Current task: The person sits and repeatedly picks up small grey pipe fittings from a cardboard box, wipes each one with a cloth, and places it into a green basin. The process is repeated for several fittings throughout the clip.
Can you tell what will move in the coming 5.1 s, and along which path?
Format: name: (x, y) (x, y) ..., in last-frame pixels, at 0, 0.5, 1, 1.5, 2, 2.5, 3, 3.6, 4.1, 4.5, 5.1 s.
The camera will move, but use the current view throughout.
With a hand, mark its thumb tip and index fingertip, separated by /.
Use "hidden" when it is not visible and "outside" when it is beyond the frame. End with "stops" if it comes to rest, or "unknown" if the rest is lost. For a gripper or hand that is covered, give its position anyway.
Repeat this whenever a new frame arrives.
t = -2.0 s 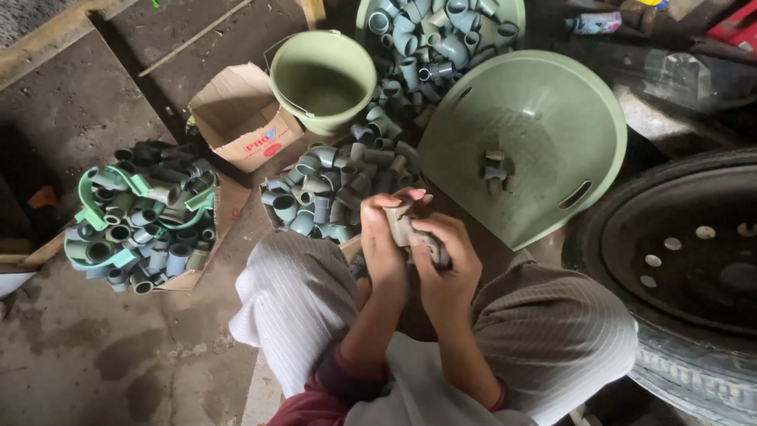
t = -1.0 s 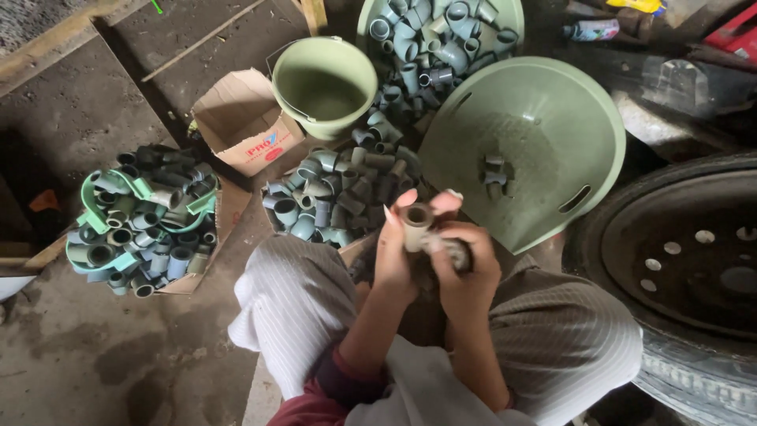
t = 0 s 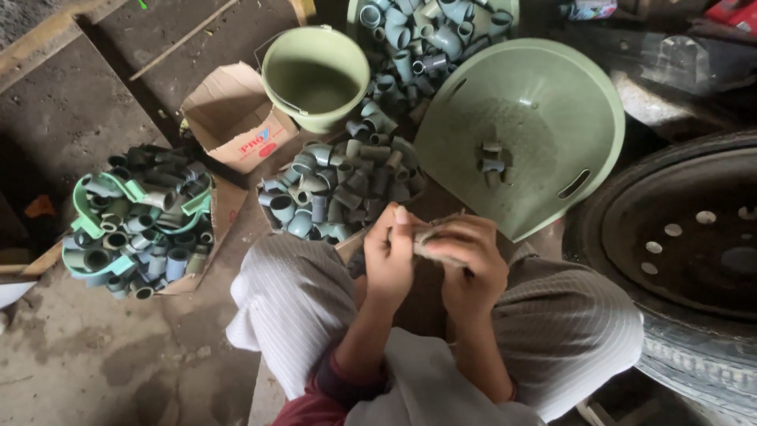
grey-beige wiping cloth: (438, 240) (438, 233) (454, 240) (475, 244) (467, 252) (469, 242) (446, 241) (436, 245) (444, 234) (469, 235) (401, 255)
beige-grey pipe fitting: (414, 235) (418, 242) (418, 214) (428, 240) (428, 234) (425, 217) (430, 210) (419, 207) (424, 210) (389, 209) (376, 215)
left hand: (402, 209)/(425, 227) (415, 210)/(432, 233) (422, 228)/(408, 190) (407, 222)/(429, 213) (413, 220)/(416, 224) (428, 223)/(413, 191) (417, 217)/(418, 189) (414, 215)/(409, 178) (428, 216)/(415, 199) (372, 212)/(380, 183) (347, 197)/(373, 193)
right hand: (437, 243)/(423, 245) (433, 248)/(418, 262) (461, 223)/(463, 214) (464, 239)/(475, 242) (444, 239)/(440, 235) (449, 234)/(480, 228) (458, 231)/(472, 212) (440, 235)/(463, 204) (449, 222)/(467, 212) (494, 225)/(492, 193) (420, 259)/(395, 248)

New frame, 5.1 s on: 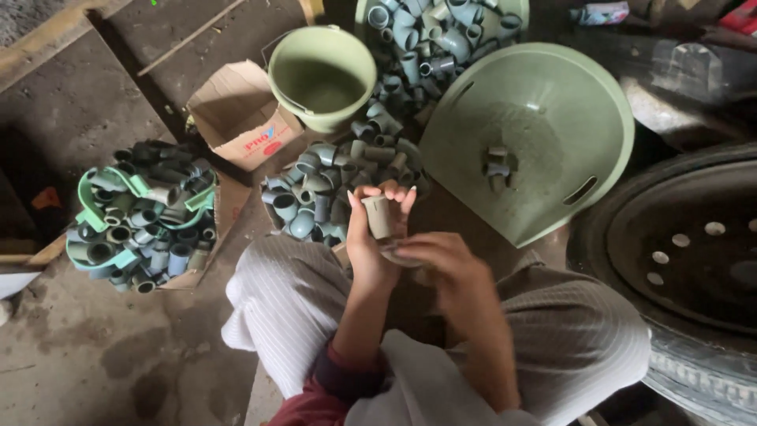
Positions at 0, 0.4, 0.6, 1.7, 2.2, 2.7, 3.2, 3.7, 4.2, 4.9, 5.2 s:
grey-beige wiping cloth: (405, 257) (408, 232) (397, 241) (309, 219) (336, 232) (458, 163) (534, 171) (528, 158) (549, 189) (439, 233) (458, 214)
beige-grey pipe fitting: (380, 215) (391, 221) (379, 225) (285, 210) (302, 205) hidden hidden hidden hidden hidden hidden
blue-grey pipe fitting: (498, 169) (498, 169) (498, 169) (498, 169) (498, 169) (498, 169) (511, 171) (503, 143) (459, 184) (413, 204) (430, 201)
left hand: (351, 196)/(378, 193) (370, 213)/(387, 205) (353, 206)/(373, 186) (291, 206)/(276, 197) (292, 206)/(290, 204) (448, 156)/(441, 159) (514, 169)/(502, 157) (526, 116)/(497, 133) (457, 178)/(460, 156) (362, 187)/(414, 181) (370, 191)/(441, 179)
right hand: (423, 262)/(398, 250) (413, 242)/(407, 217) (409, 250)/(391, 240) (296, 220)/(302, 201) (333, 208)/(335, 213) (459, 141)/(462, 130) (529, 161)/(542, 160) (529, 132)/(532, 138) (566, 202)/(585, 179) (426, 247)/(420, 241) (442, 214)/(446, 196)

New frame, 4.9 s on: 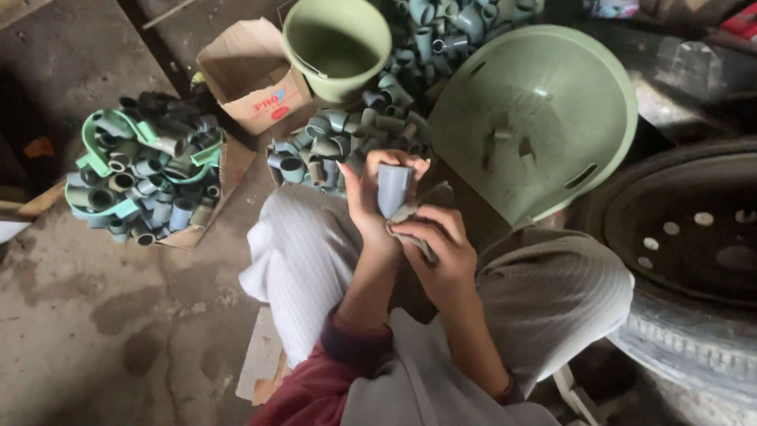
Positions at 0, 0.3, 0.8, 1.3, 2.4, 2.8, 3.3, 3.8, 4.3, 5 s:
grey-beige wiping cloth: (416, 219) (436, 200) (434, 183) (434, 189) (445, 209) (457, 181) (427, 190) (454, 177) (452, 172) (445, 192)
blue-grey pipe fitting: (394, 191) (412, 189) (400, 193) (400, 194) (412, 197) (408, 198) (405, 185) (414, 201) (412, 206) (406, 207)
left hand: (341, 168)/(395, 165) (347, 171)/(422, 164) (340, 186)/(407, 149) (342, 194)/(392, 149) (351, 175)/(426, 149) (339, 189)/(382, 144) (341, 176)/(378, 142) (372, 198)/(401, 167) (386, 202)/(403, 176) (329, 184)/(380, 146)
right hand: (402, 233)/(396, 226) (420, 200)/(425, 181) (421, 177)/(419, 169) (423, 181)/(423, 172) (426, 195)/(435, 182) (456, 205)/(462, 170) (405, 210)/(396, 196) (429, 189)/(426, 178) (439, 191)/(426, 181) (442, 183)/(440, 167)

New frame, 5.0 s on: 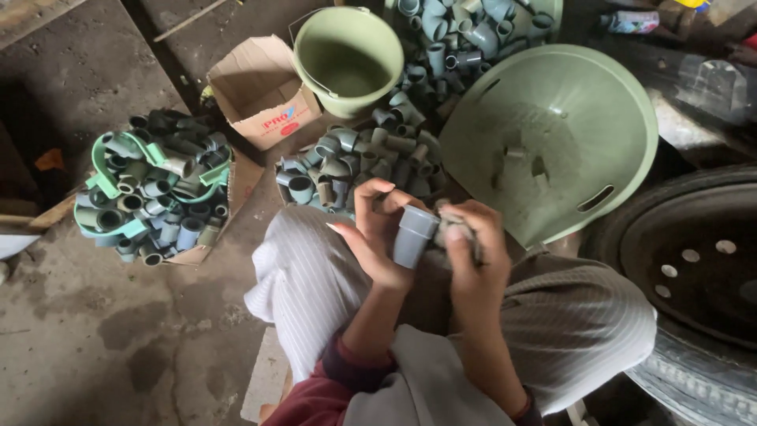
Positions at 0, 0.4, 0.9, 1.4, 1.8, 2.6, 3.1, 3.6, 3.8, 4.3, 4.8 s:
grey-beige wiping cloth: (455, 235) (445, 215) (453, 216) (431, 238) (433, 233) (456, 221) (466, 255) (452, 209) (430, 225) (482, 200) (479, 220)
blue-grey pipe fitting: (414, 237) (416, 244) (421, 241) (411, 224) (415, 221) (425, 214) (440, 223) (428, 215) (411, 212) (440, 209) (436, 228)
left hand: (335, 227)/(389, 186) (334, 242)/(390, 191) (344, 220)/(401, 185) (356, 240)/(388, 182) (354, 240)/(391, 178) (355, 200)/(413, 197) (418, 238)/(428, 184) (389, 211)/(430, 193) (360, 204)/(420, 192) (368, 189)/(443, 174) (364, 214)/(447, 196)
right hand: (453, 226)/(451, 208) (452, 229)/(434, 230) (455, 234)/(439, 238) (417, 265)/(413, 240) (413, 258)/(412, 247) (436, 244)/(437, 225) (471, 243)/(471, 223) (462, 236)/(446, 205) (427, 255)/(416, 232) (471, 194)/(481, 178) (465, 212)/(468, 206)

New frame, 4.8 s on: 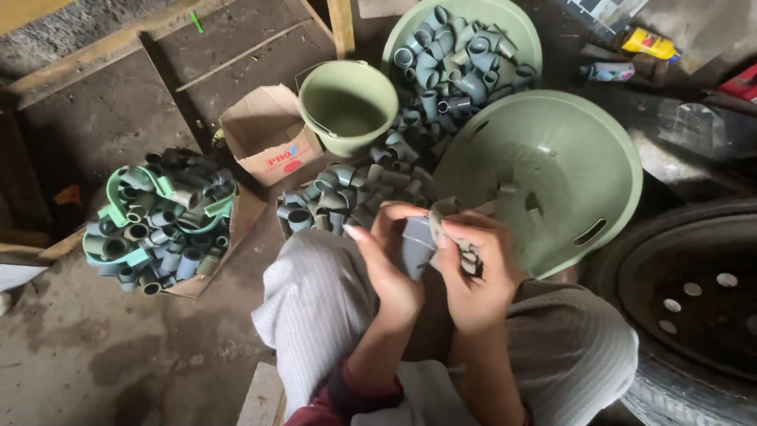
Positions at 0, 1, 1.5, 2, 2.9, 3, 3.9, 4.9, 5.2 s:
grey-beige wiping cloth: (455, 237) (452, 218) (464, 217) (479, 229) (429, 233) (440, 237) (480, 205) (521, 231) (472, 233)
blue-grey pipe fitting: (416, 245) (425, 221) (417, 212) (430, 212) (412, 200) (412, 203) (407, 213) (419, 220) (416, 219)
left hand: (349, 231)/(426, 216) (347, 272)/(411, 170) (326, 240)/(406, 161) (347, 190)/(434, 169) (337, 177)/(422, 165) (340, 174)/(428, 166) (332, 185)/(425, 179) (360, 173)/(446, 190) (350, 183)/(436, 185)
right hand: (443, 230)/(445, 223) (453, 240)/(455, 217) (464, 215)/(455, 204) (478, 225)/(475, 189) (417, 264)/(401, 250) (432, 261)/(424, 242) (441, 228)/(434, 219) (491, 236)/(493, 227) (437, 246)/(432, 239)

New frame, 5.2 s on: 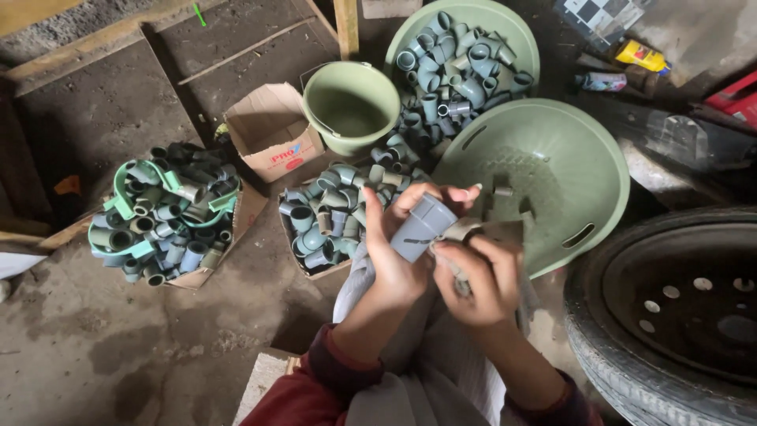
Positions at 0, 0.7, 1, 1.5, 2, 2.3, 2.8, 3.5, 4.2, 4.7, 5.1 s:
grey-beige wiping cloth: (473, 243) (491, 239) (475, 249) (490, 263) (471, 232) (496, 263) (503, 242) (473, 238) (479, 255) (473, 257) (474, 265)
blue-grey pipe fitting: (422, 228) (435, 247) (438, 246) (452, 259) (437, 245) (445, 260) (443, 252) (430, 229) (439, 248) (427, 257) (430, 252)
left hand: (362, 193)/(442, 198) (364, 287)/(407, 192) (394, 306)/(414, 198) (387, 255)/(486, 229) (376, 264)/(452, 203) (421, 305)/(418, 226) (436, 320)/(411, 221) (463, 230)/(442, 208) (470, 246)/(471, 237) (450, 254)/(460, 251) (451, 258)/(466, 242)
right hand: (441, 253)/(436, 247) (464, 256)/(458, 249) (456, 266)/(452, 262) (485, 255)/(491, 257) (445, 247)/(444, 237) (527, 265)/(513, 257) (531, 229)/(518, 213) (496, 225)/(499, 222) (517, 232)/(492, 201) (467, 250)/(472, 232) (501, 247)/(497, 248)

